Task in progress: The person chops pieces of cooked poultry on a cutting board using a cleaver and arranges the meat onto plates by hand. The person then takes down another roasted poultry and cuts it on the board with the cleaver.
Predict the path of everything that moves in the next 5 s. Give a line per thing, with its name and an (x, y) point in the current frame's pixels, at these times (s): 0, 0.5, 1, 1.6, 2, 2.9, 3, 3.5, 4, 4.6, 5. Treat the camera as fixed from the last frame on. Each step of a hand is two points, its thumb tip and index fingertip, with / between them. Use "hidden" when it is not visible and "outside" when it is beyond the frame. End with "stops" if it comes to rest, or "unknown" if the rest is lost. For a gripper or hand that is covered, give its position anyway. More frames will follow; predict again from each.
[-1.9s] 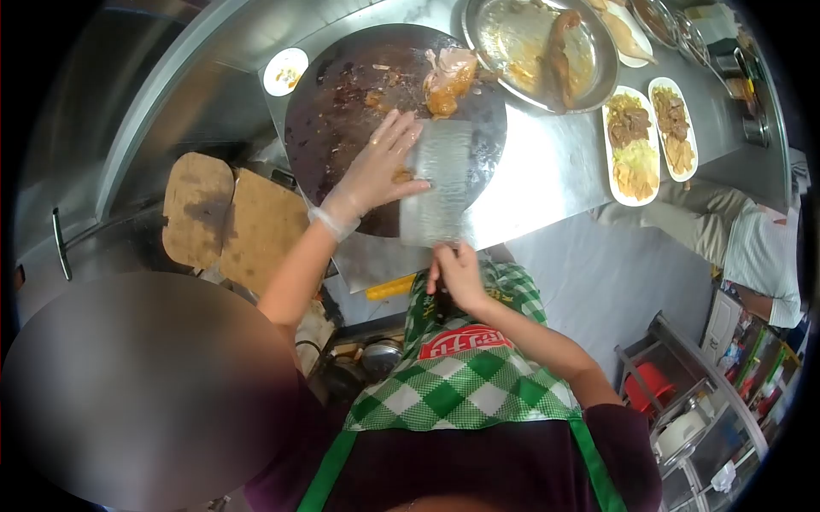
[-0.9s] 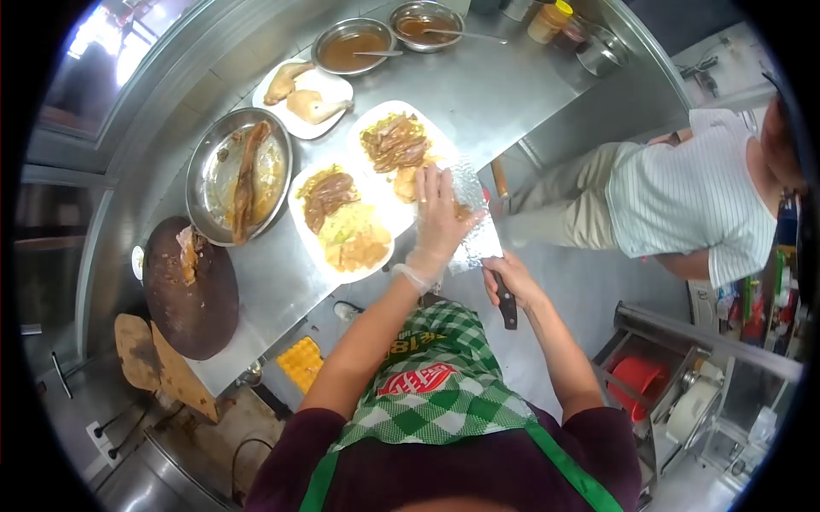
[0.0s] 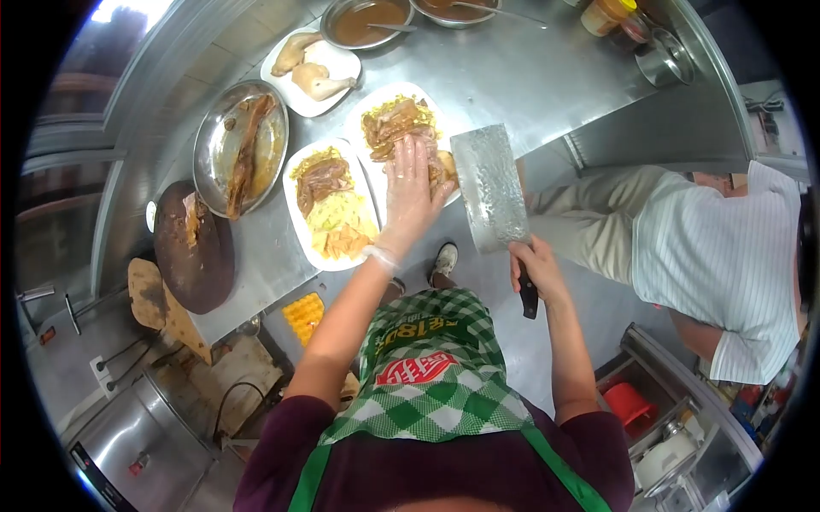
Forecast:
steel cleaver with black handle: (492, 201) (501, 189) (502, 191) (468, 167) (337, 196) (300, 238) (313, 239) (452, 285) (245, 259) (213, 274) (231, 272)
bunch of chopped poultry slices: (437, 163) (432, 160) (432, 158) (417, 167) stops
left hand: (449, 183)/(416, 142) (434, 192)/(426, 164) (433, 186)/(426, 164) (218, 250)/(210, 244) (192, 234)/(179, 227) (182, 231)/(179, 231) (185, 248)/(184, 247) (195, 223)/(191, 213) (191, 249)/(183, 239) (186, 261)/(183, 251) (209, 256)/(201, 239)
right hand: (512, 243)/(513, 251) (510, 230)/(510, 239) (508, 235)/(506, 242) (494, 211)/(492, 248) (358, 250)/(356, 270) (307, 297)/(314, 293) (317, 300)/(323, 298) (430, 342)/(428, 340) (264, 296)/(268, 299) (229, 302)/(235, 308) (244, 310)/(251, 311)

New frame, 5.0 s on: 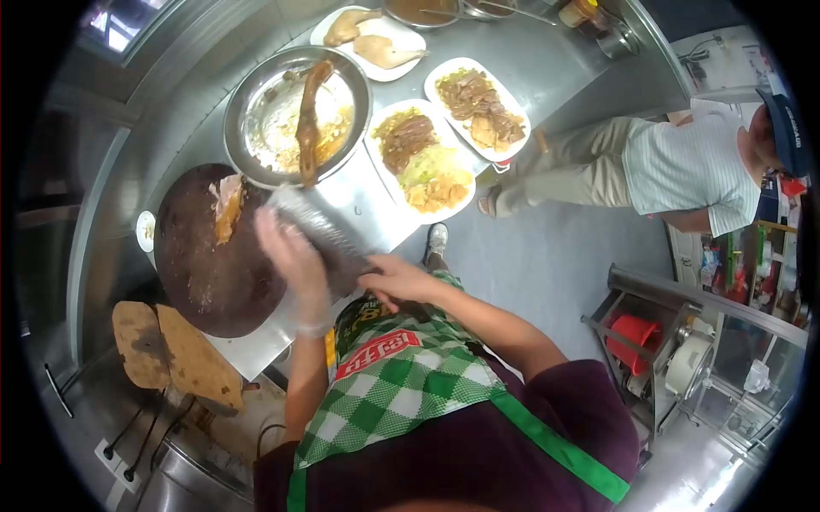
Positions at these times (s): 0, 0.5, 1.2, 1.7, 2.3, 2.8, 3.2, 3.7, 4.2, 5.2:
steel cleaver with black handle: (329, 239) (537, 153) (574, 157) (576, 158) (578, 155) (576, 156) (576, 155) (579, 157) (577, 157) (560, 159)
left hand: (289, 228)/(273, 209) (494, 124)/(481, 103) (526, 140)/(527, 122) (518, 128)/(514, 125) (522, 127)/(516, 119) (484, 108)/(478, 106) (484, 102)/(476, 101) (511, 140)/(512, 136) (496, 139)/(489, 130) (508, 137)/(504, 132)
right hand: (358, 280)/(362, 283) (552, 192)/(549, 196) (588, 191)/(589, 196) (589, 193)/(588, 198) (590, 189)/(590, 194) (589, 190)/(589, 196) (589, 189)/(587, 194) (589, 190)/(587, 194) (588, 189)/(586, 193) (576, 193)/(575, 198)

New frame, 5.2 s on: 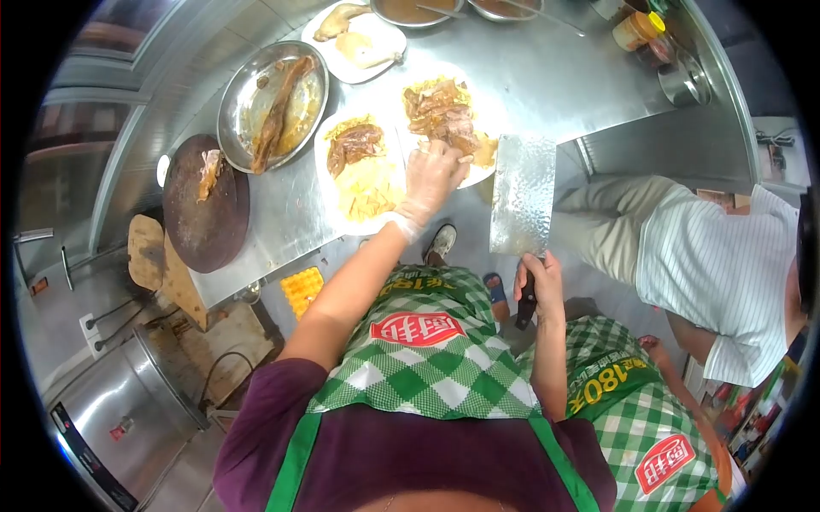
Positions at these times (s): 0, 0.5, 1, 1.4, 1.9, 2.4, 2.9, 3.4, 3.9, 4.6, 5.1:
steel cleaver with black handle: (523, 206) (531, 208) (504, 188) (342, 201) (241, 246) (178, 202) (175, 202) (146, 199) (163, 209) (143, 218) (167, 222)
golden-skinned roast poultry piece: (209, 173) (209, 173) (209, 173) (212, 164) (210, 209) (198, 212) (202, 212) (200, 210) (201, 212) (192, 219) (193, 223)
left hand: (465, 165)/(460, 157) (446, 161)/(441, 152) (282, 187)/(272, 177) (215, 173)/(190, 162) (210, 215)/(197, 197) (195, 229)/(188, 223) (199, 228)/(193, 224) (197, 229)/(190, 223) (197, 227)/(190, 222) (188, 238)/(179, 232) (188, 245)/(182, 242)
right hand: (527, 254)/(524, 260) (535, 256)/(529, 258) (511, 240)/(508, 241) (353, 263)/(356, 268) (253, 287)/(259, 284) (195, 225)/(205, 220) (190, 215)/(200, 210) (162, 221)/(171, 213) (178, 225)/(187, 217) (159, 237)/(167, 226) (181, 232)/(189, 223)

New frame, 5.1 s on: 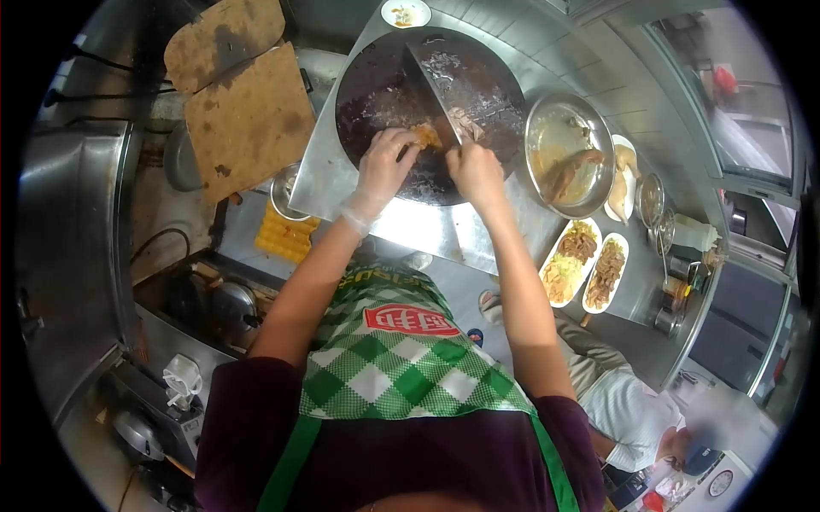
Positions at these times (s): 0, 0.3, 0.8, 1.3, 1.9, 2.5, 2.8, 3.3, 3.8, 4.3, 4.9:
steel cleaver with black handle: (433, 100) (434, 82) (425, 93) (512, 160) (434, 163) (534, 327) (565, 314) (573, 333) (577, 325) (581, 324) (592, 337)
golden-skinned roast poultry piece: (438, 133) (432, 134) (431, 132) (441, 130) (458, 125) (548, 302) (565, 285) (578, 277) (572, 272) stops
roast duck neck with head: (571, 175) (571, 175) (571, 175) (571, 175) (571, 175) (571, 175) (571, 175) (571, 175) (571, 175) (571, 175) (592, 148)
left hand: (416, 148)/(415, 138) (413, 149)/(413, 140) (411, 145)/(411, 139) (424, 155)/(427, 121) (459, 137)/(475, 110) (555, 322)/(580, 304) (578, 298)/(594, 286) (592, 283)/(598, 264) (580, 285)/(595, 267) (581, 292)/(594, 267) (558, 164)/(559, 145)
right hand: (460, 146)/(465, 144) (454, 145)/(459, 147) (447, 147)/(452, 152) (506, 205)/(496, 217) (406, 185)/(397, 193) (517, 344)/(511, 343) (552, 331)/(547, 334) (563, 360)/(559, 364) (567, 350)/(560, 351) (570, 349)/(563, 347) (573, 359)/(567, 359)

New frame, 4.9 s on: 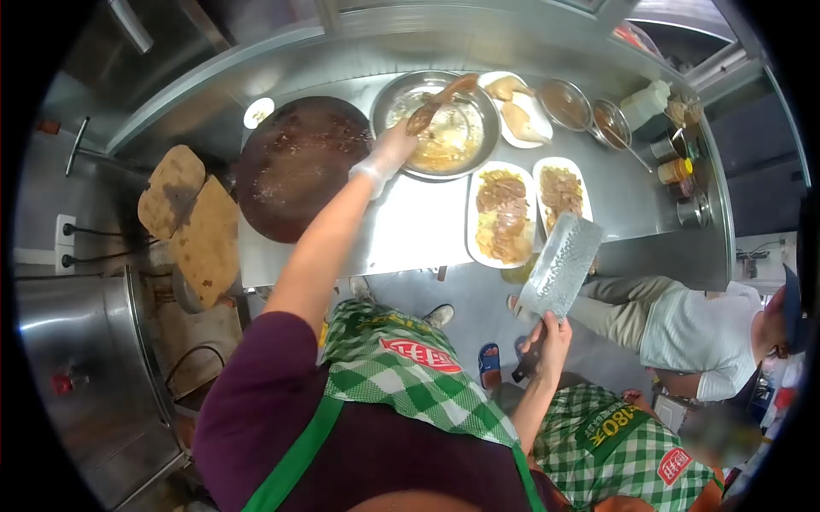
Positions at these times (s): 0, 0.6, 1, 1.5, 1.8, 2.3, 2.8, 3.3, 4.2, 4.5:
steel cleaver with black handle: (559, 275) (385, 190) (455, 220) (457, 215) (417, 201) (379, 210) (327, 198) (347, 189) (340, 199) (320, 202)
roast duck neck with head: (437, 104) (305, 182) (263, 203) (263, 203) (295, 181) (282, 152) stops
small dark piece of meat: hidden hidden (417, 98) (371, 110) (346, 143) (311, 196) (311, 207) stops
left hand: (412, 139)/(408, 124) (274, 201)/(262, 171) (414, 104)/(416, 91) (387, 114)/(388, 105) (316, 182)/(319, 169) (300, 208)/(301, 188) (310, 198)/(305, 193) (307, 202)/(305, 195) (296, 207)/(293, 203) (296, 207)/(294, 202)
right hand: (548, 311)/(542, 314) (392, 227)/(392, 235) (449, 265)/(445, 271) (465, 259)/(462, 265) (434, 241)/(436, 251) (397, 246)/(399, 243) (362, 226)/(368, 220) (375, 227)/(386, 227) (370, 235)/(378, 228) (358, 232)/(363, 226)

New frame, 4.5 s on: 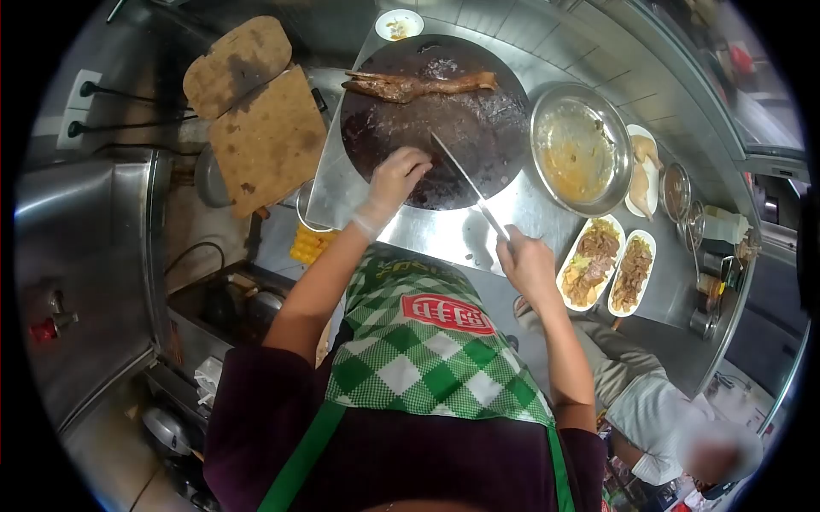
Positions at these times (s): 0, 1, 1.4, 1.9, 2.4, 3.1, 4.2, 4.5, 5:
steel cleaver with black handle: (468, 183) (461, 190) (449, 160) (460, 174) (442, 172) (460, 177) (478, 193) (475, 195) (525, 254)
left hand: (426, 166)/(426, 160) (424, 164)/(427, 155) (424, 160)/(425, 154) (423, 159)/(422, 154) (421, 162)/(421, 154) (421, 159)/(421, 155) (424, 168)/(420, 147) (442, 151)/(446, 124) (536, 231)/(546, 199)
right hand: (501, 242)/(504, 234) (505, 236)/(508, 230) (485, 208)/(491, 204) (502, 219)/(503, 212) (482, 215)/(487, 207) (502, 224)/(504, 219) (506, 240)/(507, 243) (476, 236)/(477, 262) (508, 288)/(502, 295)

